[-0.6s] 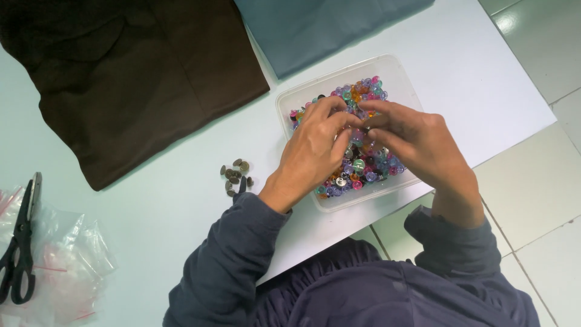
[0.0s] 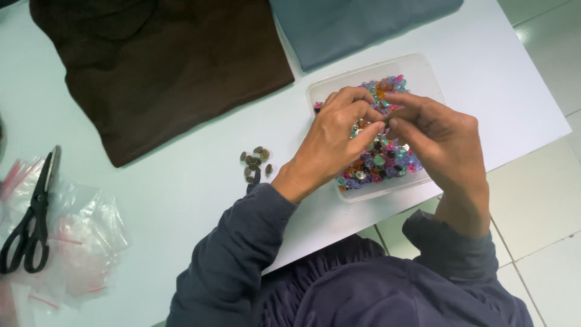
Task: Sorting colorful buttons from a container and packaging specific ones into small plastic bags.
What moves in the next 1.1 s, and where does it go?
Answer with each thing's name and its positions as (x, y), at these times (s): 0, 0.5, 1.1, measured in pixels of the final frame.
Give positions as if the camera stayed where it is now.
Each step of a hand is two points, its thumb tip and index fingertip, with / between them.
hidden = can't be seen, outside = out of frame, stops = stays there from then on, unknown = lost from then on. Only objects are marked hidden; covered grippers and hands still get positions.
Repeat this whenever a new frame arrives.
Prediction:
small brown button: (387, 121) (271, 166) hidden
left hand: (380, 126)/(378, 123) (261, 199)/(245, 154) (262, 181)/(248, 151)
right hand: (391, 122)/(387, 99) (281, 162)/(270, 161) (254, 161)/(260, 133)

